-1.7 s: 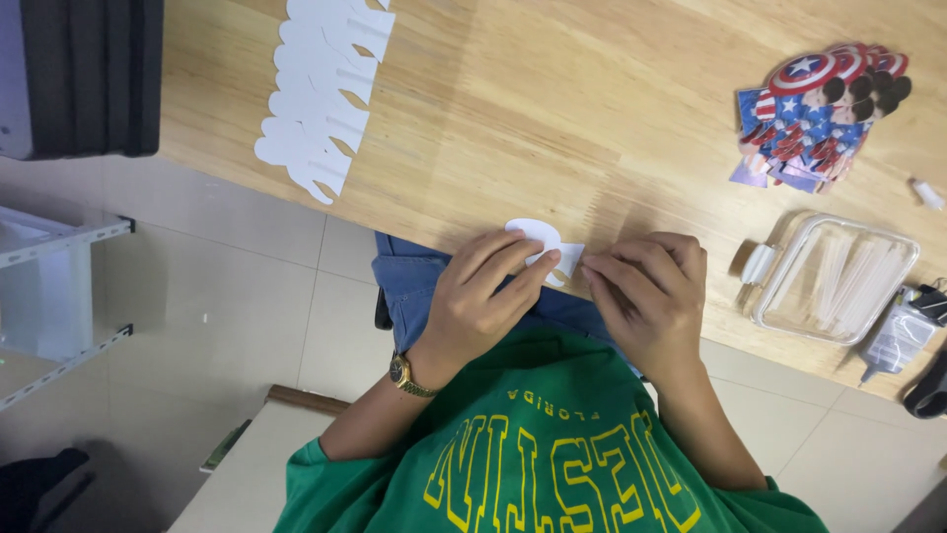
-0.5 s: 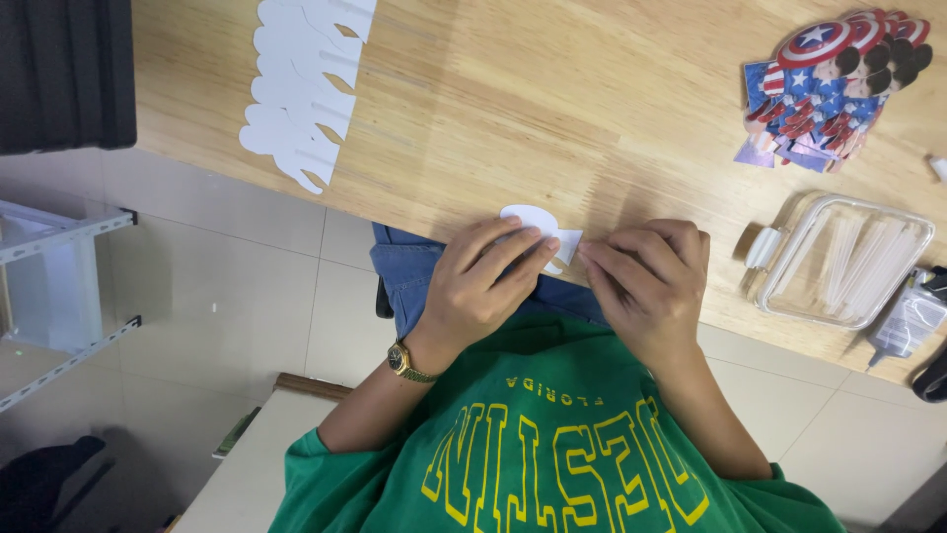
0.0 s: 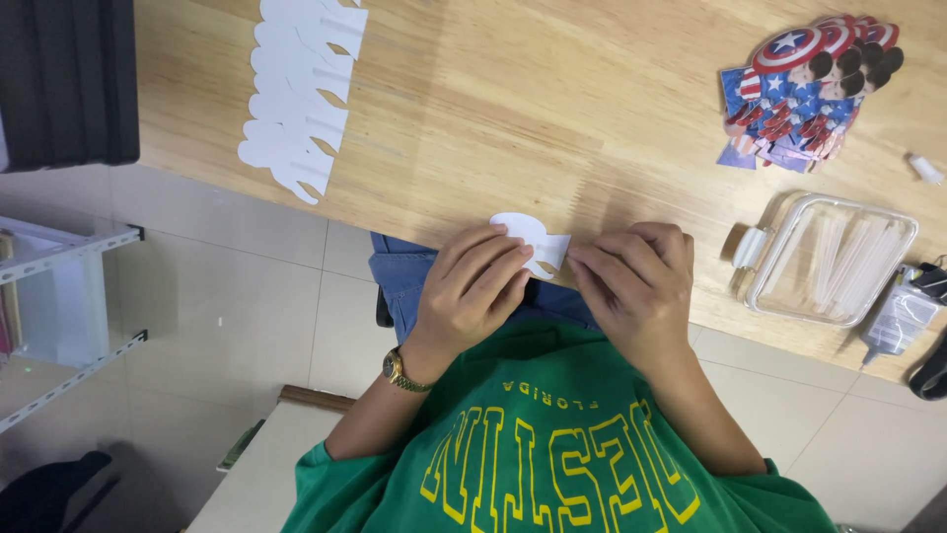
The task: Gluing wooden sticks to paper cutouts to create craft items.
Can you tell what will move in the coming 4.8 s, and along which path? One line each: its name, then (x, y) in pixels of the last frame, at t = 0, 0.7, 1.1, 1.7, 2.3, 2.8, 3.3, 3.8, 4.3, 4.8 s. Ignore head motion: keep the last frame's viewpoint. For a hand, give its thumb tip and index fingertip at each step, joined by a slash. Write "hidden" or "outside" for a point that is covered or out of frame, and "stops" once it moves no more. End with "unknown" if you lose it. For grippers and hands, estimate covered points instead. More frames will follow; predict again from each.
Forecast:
white-backed paper cutout with attached stick: (530, 241) (534, 255) (536, 261) (535, 266) (540, 270) (536, 276) (533, 265) stops
left hand: (530, 267)/(534, 246) (560, 288)/(553, 230) (549, 299)/(548, 229) (537, 295)/(540, 237) (536, 292)/(536, 226) (533, 297)/(533, 233) (533, 287)/(531, 231) (540, 274)/(546, 266) stops
right hand: (574, 248)/(576, 246) (573, 259)/(580, 251) (573, 271)/(581, 256) (583, 282)/(592, 269) (624, 372)/(656, 349) (759, 435)/(815, 401) (649, 324)/(662, 312) (583, 269)/(591, 259) (577, 262)/(582, 262) (579, 266)/(583, 265)

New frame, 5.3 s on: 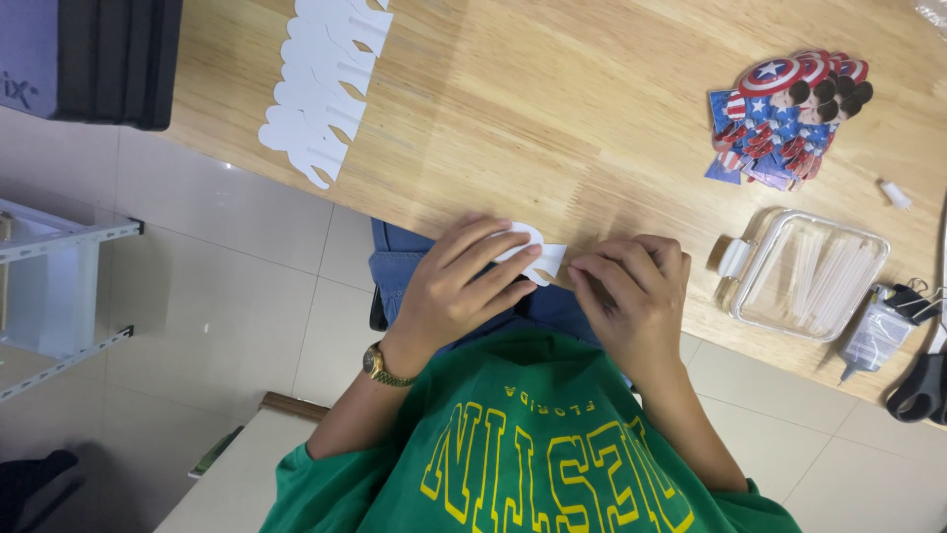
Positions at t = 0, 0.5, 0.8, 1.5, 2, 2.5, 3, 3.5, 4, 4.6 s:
white-backed paper cutout with attached stick: (528, 250) (533, 267) (536, 275) (542, 281) (530, 232) outside outside outside outside outside
left hand: (540, 277)/(544, 250) (525, 279)/(547, 228) (521, 277)/(552, 235) (525, 284)/(566, 241) (399, 319)/(364, 280) (444, 255)/(443, 240) stops
right hand: (572, 262)/(577, 262) (568, 271)/(571, 270) (557, 293)/(581, 254) (555, 287)/(569, 254) (563, 261)/(581, 225) outside outside outside outside outside

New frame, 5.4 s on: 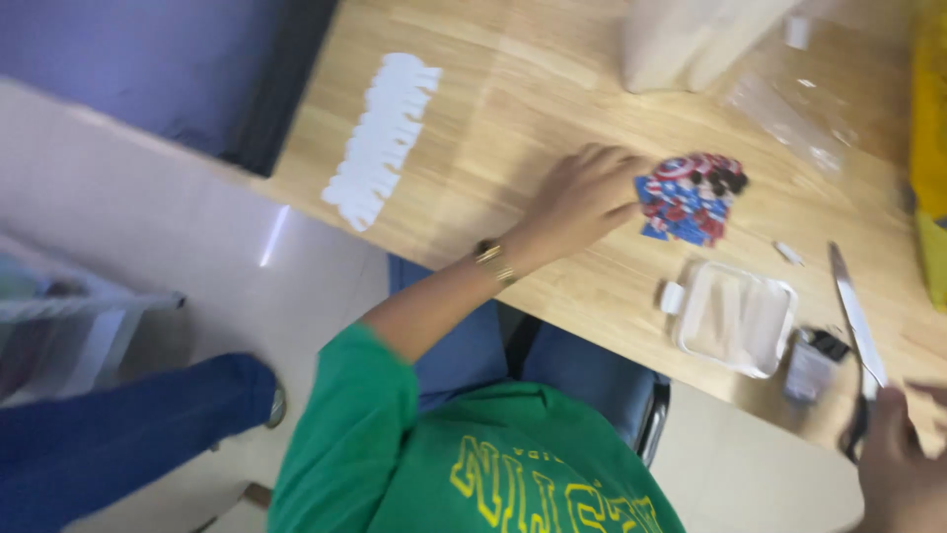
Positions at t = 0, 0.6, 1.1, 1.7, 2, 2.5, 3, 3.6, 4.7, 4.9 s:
white-backed superhero paper cutout: (673, 192) (659, 159) (582, 225) (607, 238) (587, 237) stops
glue tube with black binder clip: (809, 369) (825, 361) (904, 408) (885, 391) (890, 402) (894, 405) (898, 407) (781, 393) (739, 421) (727, 429)
thin translucent stick: hidden hidden hidden hidden hidden hidden (672, 309) (633, 352) (622, 371) (620, 371)
left hand: (638, 210)/(646, 167) (654, 175)/(655, 170) (576, 229)/(590, 224) (616, 266)/(635, 246) (739, 288)/(722, 304) (746, 298)/(742, 309) (676, 324)/(679, 325) (635, 363)/(653, 360) (643, 399)/(635, 379) (639, 407)/(636, 389)
right hand: (897, 388)/(909, 384) (799, 365)/(851, 362) (932, 416)/(937, 409) (925, 404)/(900, 384) (923, 414)/(892, 392) (926, 417)/(894, 393) (943, 425)/(911, 395) (843, 431)/(808, 389) (809, 471)/(770, 424) (793, 475)/(751, 428)

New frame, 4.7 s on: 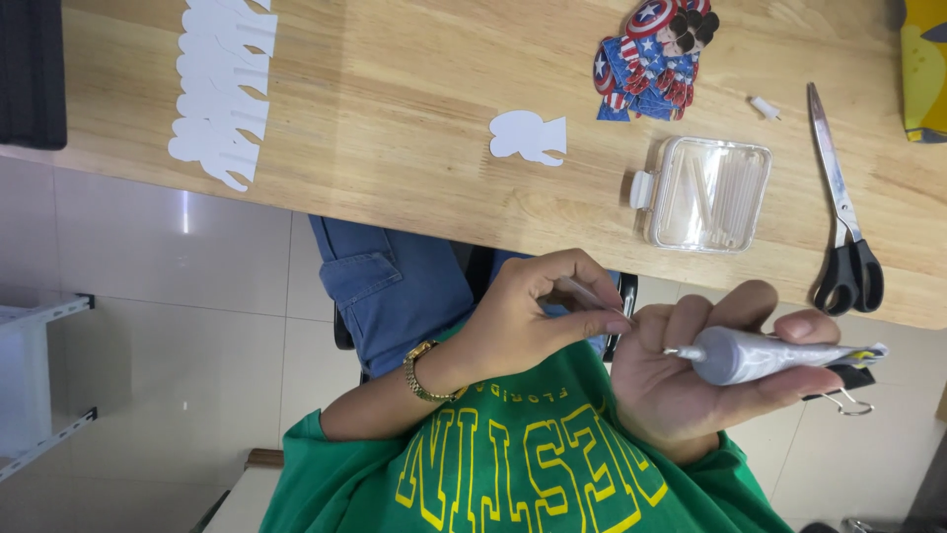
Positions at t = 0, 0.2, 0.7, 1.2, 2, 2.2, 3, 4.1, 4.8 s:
glue tube with black binder clip: (755, 357) (740, 368) (759, 338) (712, 323) (697, 327) (697, 327) (700, 329) (702, 329) (690, 354)
thin translucent stick: (596, 301) (594, 299) (583, 319) (587, 349) stops
left hand: (625, 328)/(613, 307) (622, 336)/(615, 316) (588, 347)/(596, 326) (588, 371)/(608, 356) (591, 382)/(608, 363) stops
right hand: (829, 386)/(779, 339) (809, 393)/(758, 348) (819, 358)/(769, 314) (771, 327)/(717, 302) (740, 315)/(708, 302) (741, 314)/(707, 302) (747, 318)/(708, 302) (755, 326)/(718, 301) (738, 358)/(699, 323)

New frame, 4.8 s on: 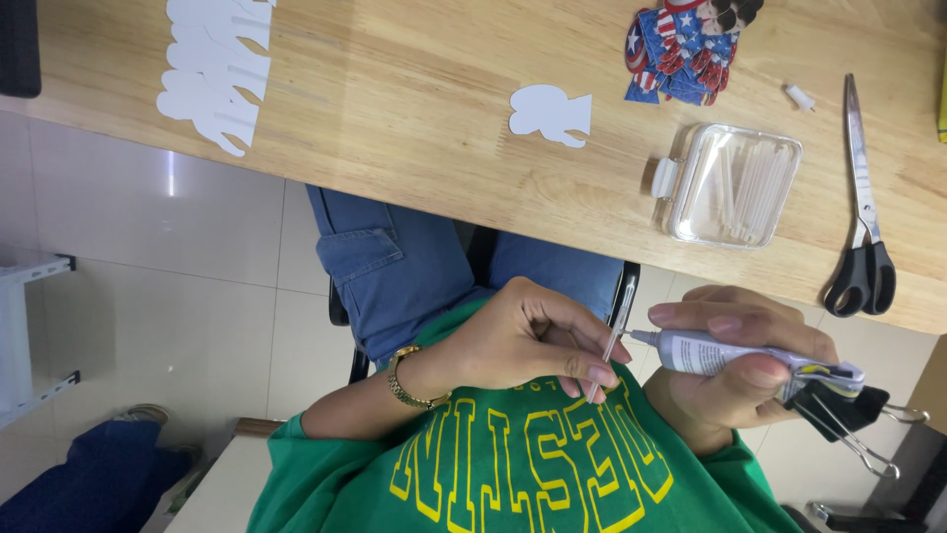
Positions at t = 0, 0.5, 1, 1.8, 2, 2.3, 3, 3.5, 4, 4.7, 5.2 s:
white-backed superhero paper cutout: (549, 114) (549, 114) (549, 114) (549, 114) (549, 114) (549, 114) (549, 114) (542, 170) (513, 234) (534, 247) (509, 263)
glue tube with black binder clip: (719, 355) (731, 359) (723, 347) (838, 266) (796, 253) (805, 236) stops
thin translucent stick: (611, 342) (611, 343) (609, 344) (528, 249) (559, 242) (593, 238) (624, 255) (643, 265) (595, 262) (609, 297) (591, 293)
left hand: (608, 383)/(626, 360) (608, 385)/(625, 362) (606, 386)/(623, 364) (543, 274)/(548, 261) (570, 263)/(575, 249) (609, 260)/(610, 252) (625, 325)/(629, 331) (533, 236)/(547, 138) (523, 213)/(527, 215) (501, 265)/(548, 187) (511, 314)/(543, 225)
right hand: (781, 365)/(730, 324) (794, 375)/(753, 330) (788, 354)/(753, 312) (850, 241)/(845, 248) (793, 224)/(813, 233) (832, 245)/(815, 245) (772, 347)/(736, 376) (644, 262)/(640, 242) (590, 260)/(578, 253) (603, 292)/(596, 283) (596, 292)/(608, 282)

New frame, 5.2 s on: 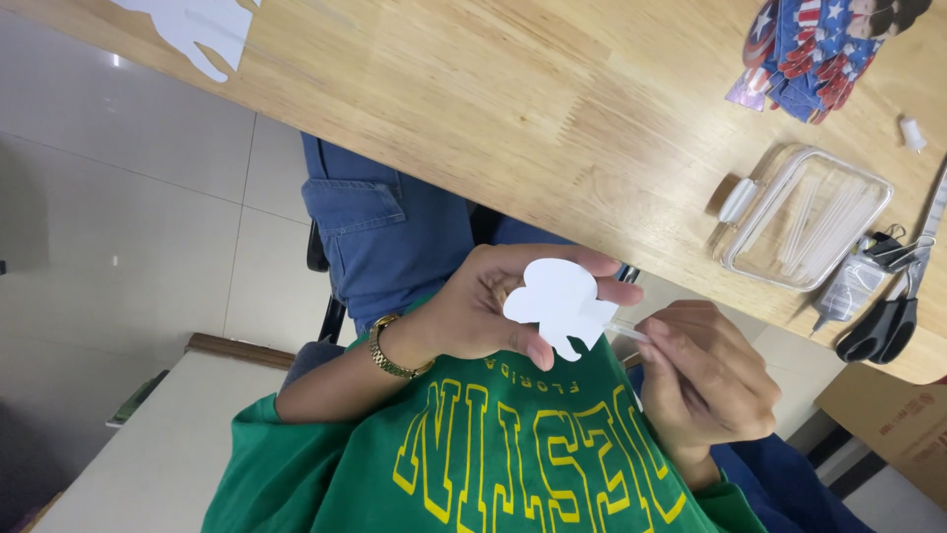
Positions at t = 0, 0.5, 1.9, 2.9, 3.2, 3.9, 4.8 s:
white-backed superhero paper cutout: (561, 303) (565, 306) (564, 305) (553, 220) (530, 180) stops
thin translucent stick: (633, 335) (617, 336) (613, 331) (597, 248) (575, 206) stops
left hand: (552, 365)/(610, 262) (553, 371)/(616, 270) (551, 371)/(611, 272) (453, 212)/(463, 137) (522, 191)/(532, 190) (525, 192)/(539, 185) (522, 209)/(541, 193)
right hand: (638, 333)/(658, 329) (624, 337)/(644, 333) (622, 331)/(637, 330) (607, 250)/(622, 248) (591, 208)/(593, 205) (576, 192)/(579, 194) (580, 195)/(583, 191)

